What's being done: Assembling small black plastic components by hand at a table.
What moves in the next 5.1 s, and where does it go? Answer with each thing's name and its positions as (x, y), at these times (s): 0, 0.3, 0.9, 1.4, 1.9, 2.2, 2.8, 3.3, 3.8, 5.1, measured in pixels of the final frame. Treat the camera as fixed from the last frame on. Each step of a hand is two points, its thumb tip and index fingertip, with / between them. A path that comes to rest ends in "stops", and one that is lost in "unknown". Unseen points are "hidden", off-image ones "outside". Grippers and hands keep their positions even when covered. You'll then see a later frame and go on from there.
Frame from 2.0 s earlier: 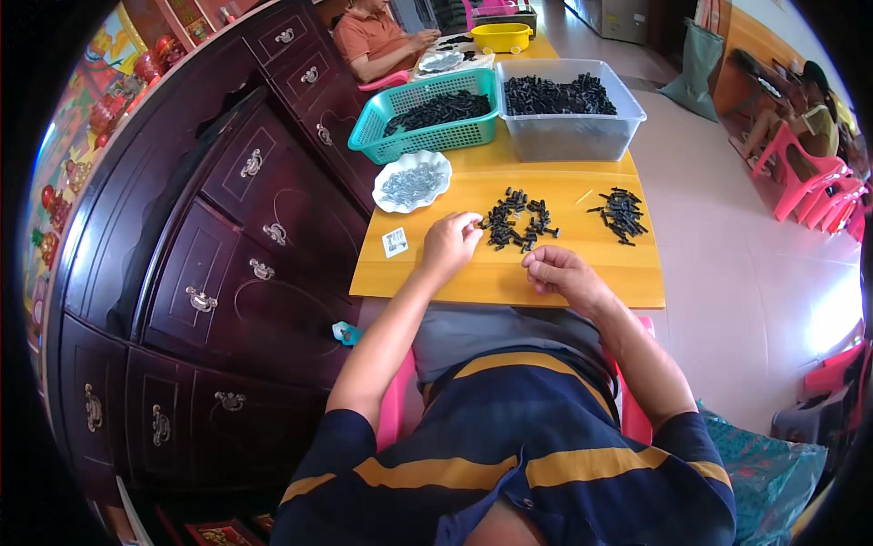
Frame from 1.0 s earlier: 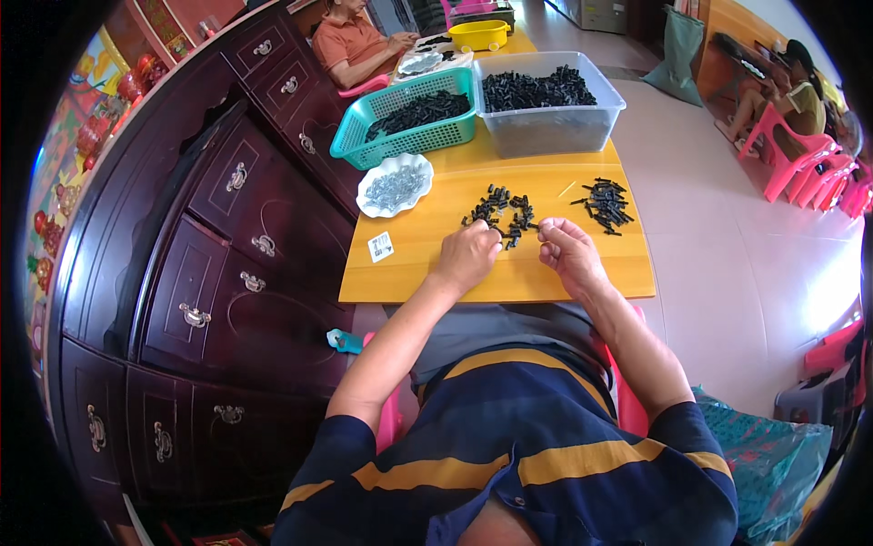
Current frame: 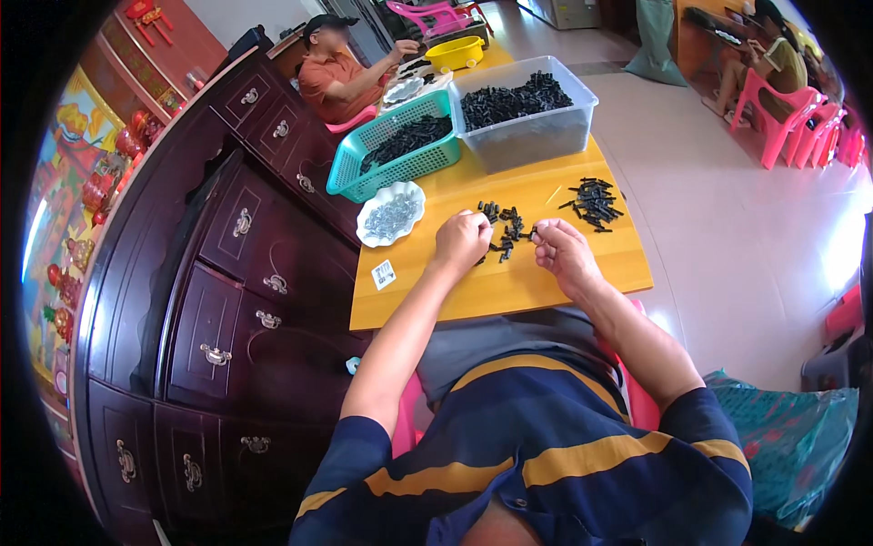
small black plastic cap piece: (531, 235) (529, 234) (529, 233) (525, 235) (512, 255) (513, 255) (521, 250) (527, 247) (524, 248) (508, 264)
small black plastic tube: hidden hidden hidden hidden hidden hidden hidden (464, 242) (461, 238) (500, 266)
left hand: (487, 228)/(486, 229) (492, 223)/(489, 225) (492, 225)/(489, 227) (490, 224)/(487, 226) (500, 254)/(502, 251) (503, 257)/(504, 254) (502, 272)/(502, 261) (454, 248)/(453, 234) (456, 244)/(457, 241) (495, 268)/(495, 267)
right hand: (541, 226)/(540, 229) (540, 226)/(539, 229) (538, 228)/(539, 230) (534, 233)/(531, 233) (521, 253)/(517, 249) (521, 254)/(517, 253) (517, 270)/(512, 271) (535, 243)/(528, 242) (533, 245)/(527, 246) (518, 260)/(510, 259)

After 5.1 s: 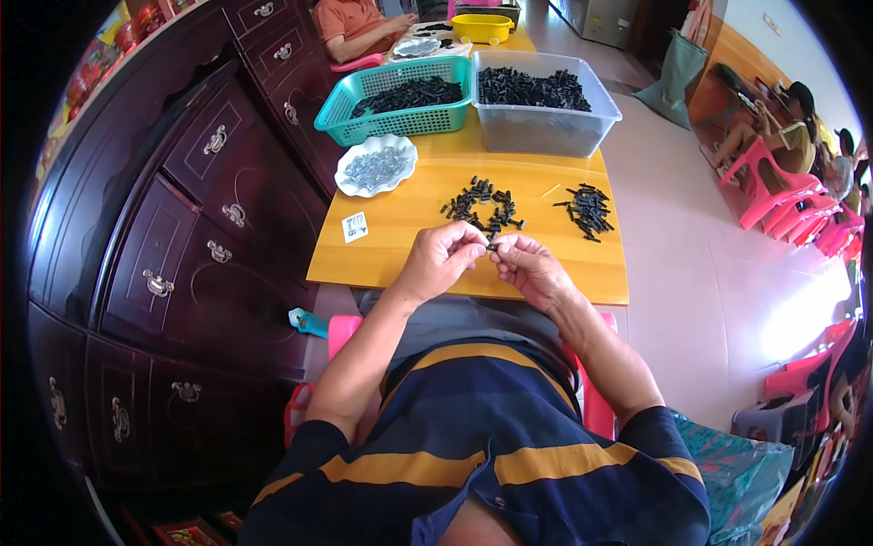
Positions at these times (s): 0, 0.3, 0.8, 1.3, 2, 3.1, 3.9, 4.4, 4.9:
small black plastic tube: (488, 247) (488, 248) (489, 249) (490, 253) (492, 252) (491, 265) (490, 264) (484, 254) (480, 251)
left hand: (482, 248)/(483, 247) (481, 250)/(481, 246) (485, 250)/(481, 236) (489, 256)/(492, 245) (491, 263)/(497, 236) (496, 279)/(502, 253) (502, 277)/(500, 254) (493, 266)/(486, 248) (489, 260)/(481, 246)
right hand: (505, 245)/(497, 243) (502, 247)/(496, 245) (502, 246)/(498, 247) (502, 250)/(500, 254) (509, 240)/(498, 243) (504, 255)/(489, 265) (506, 254)/(487, 259) (506, 241)/(498, 247) (516, 233)/(509, 238)

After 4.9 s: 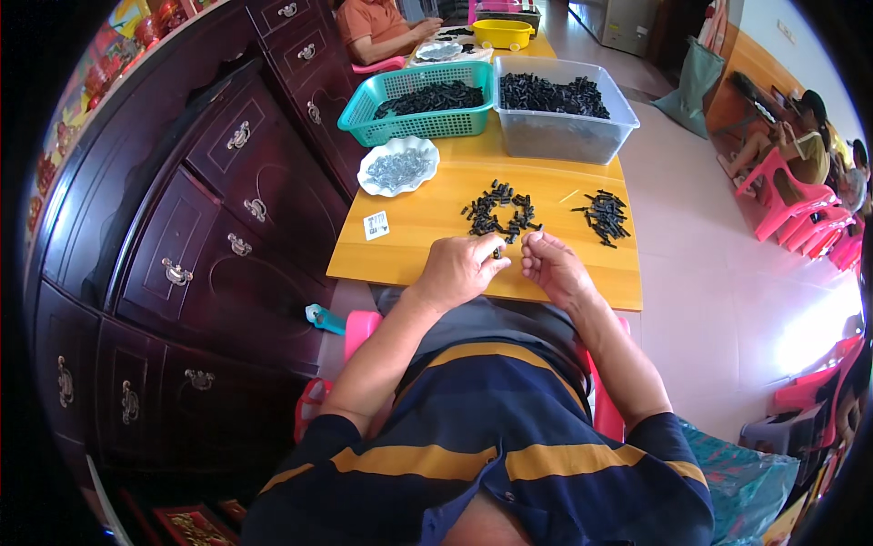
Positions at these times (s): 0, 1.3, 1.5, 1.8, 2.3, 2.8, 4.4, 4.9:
small black plastic tube: (498, 253) (485, 233) (494, 237) (508, 242) stops
left hand: (507, 262)/(500, 247) (484, 239)/(488, 228) (501, 246)/(502, 236) (514, 244)/(509, 239) (509, 239)/(506, 236) (509, 225)/(508, 220) (498, 259)/(494, 254) (500, 262)/(497, 256)
right hand: (534, 236)/(527, 241) (540, 230)/(534, 233) (549, 226)/(544, 229) (552, 226)/(547, 228) (538, 233)/(532, 235) (536, 231)/(533, 238) (513, 250)/(513, 262) (510, 260)/(509, 269)

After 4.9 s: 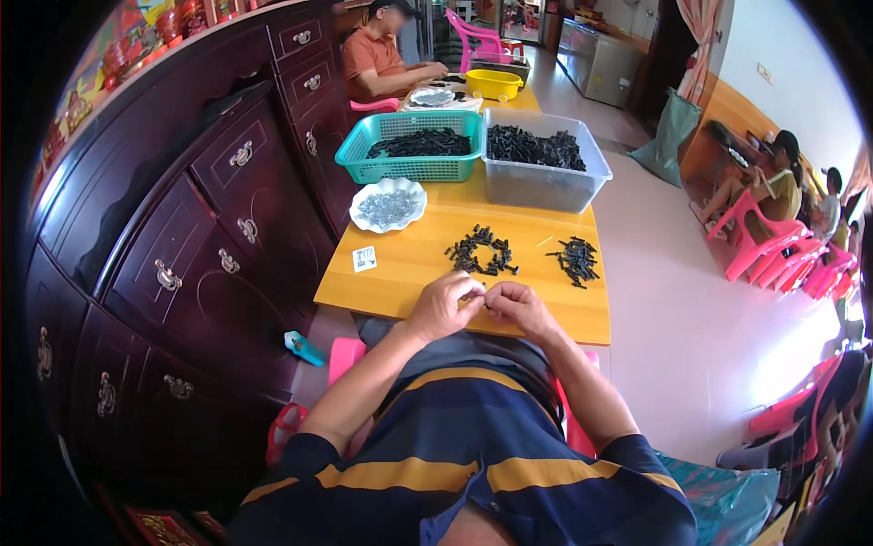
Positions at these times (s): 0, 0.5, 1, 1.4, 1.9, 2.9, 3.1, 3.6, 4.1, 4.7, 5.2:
small black plastic tube: (483, 284) (483, 284) (483, 284) (483, 284) (483, 284) (483, 284) (483, 284) (483, 284) (483, 287) (484, 291) (501, 306)
left hand: (480, 299)/(478, 293) (480, 299)/(478, 296) (482, 302)/(479, 305) (484, 306)/(480, 307) (485, 308)/(481, 309) (494, 304)/(490, 304) (495, 307)/(491, 307) (495, 316)/(492, 312) (486, 287)/(484, 278) (482, 288)/(484, 289) (495, 307)/(496, 303)
right hand: (489, 297)/(488, 306) (489, 302)/(489, 306) (514, 285)/(514, 287) (515, 278)/(517, 277) (521, 269)/(524, 269) (515, 306)/(511, 304) (512, 308)/(509, 306) (507, 312)/(503, 310) (526, 296)/(522, 295) (520, 299)/(517, 298) (513, 309)/(512, 304)

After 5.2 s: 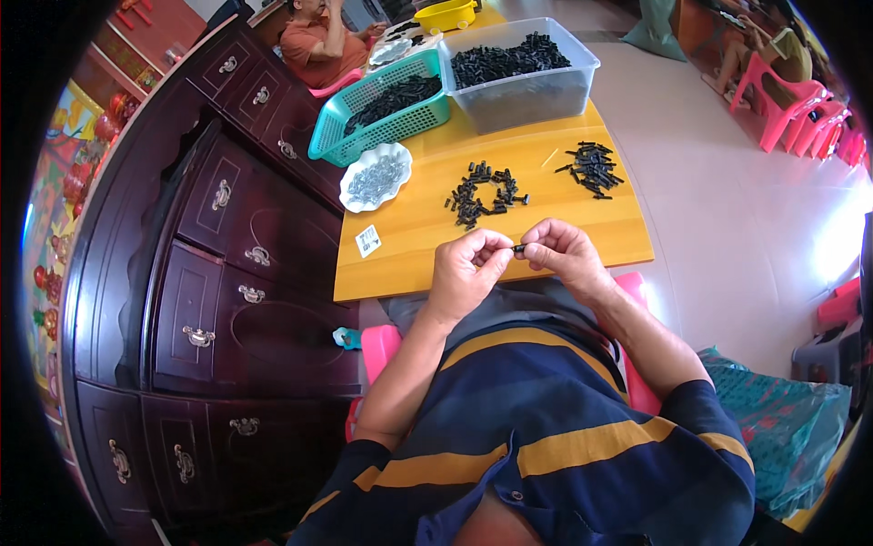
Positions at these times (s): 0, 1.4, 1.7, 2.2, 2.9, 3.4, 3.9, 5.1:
small black plastic tube: (514, 248) (518, 271) (515, 266) (502, 250) hidden hidden hidden hidden
small black plastic cap piece: (521, 248) (518, 264) (515, 259) (502, 243) hidden hidden hidden hidden
left hand: (508, 252)/(508, 247) (527, 287)/(529, 250) (525, 281)/(522, 250) (512, 263)/(506, 242) (374, 133)/(354, 97) (491, 230)/(492, 213) (504, 227)/(501, 212) (497, 220)/(489, 222)
right hand: (529, 248)/(528, 242) (524, 259)/(514, 246) (529, 247)/(519, 246) (547, 218)/(540, 222) unknown

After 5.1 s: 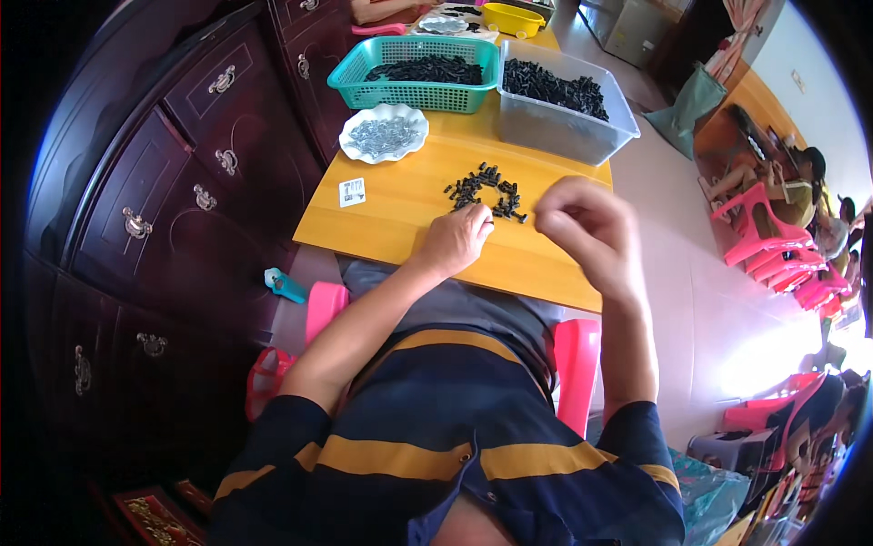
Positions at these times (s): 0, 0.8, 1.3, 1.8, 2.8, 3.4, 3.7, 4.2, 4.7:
small black plastic cap piece: (521, 218) hidden hidden hidden (506, 218) (512, 213) (503, 217) (522, 209) (542, 200)
right hand: (551, 226)/(552, 221) (514, 220)/(516, 218) (513, 221)/(517, 220) (504, 225)/(505, 224) (512, 215)/(510, 216) (521, 212)/(513, 208) (507, 219)/(504, 214) (509, 235)/(504, 233) (551, 206)/(546, 200)

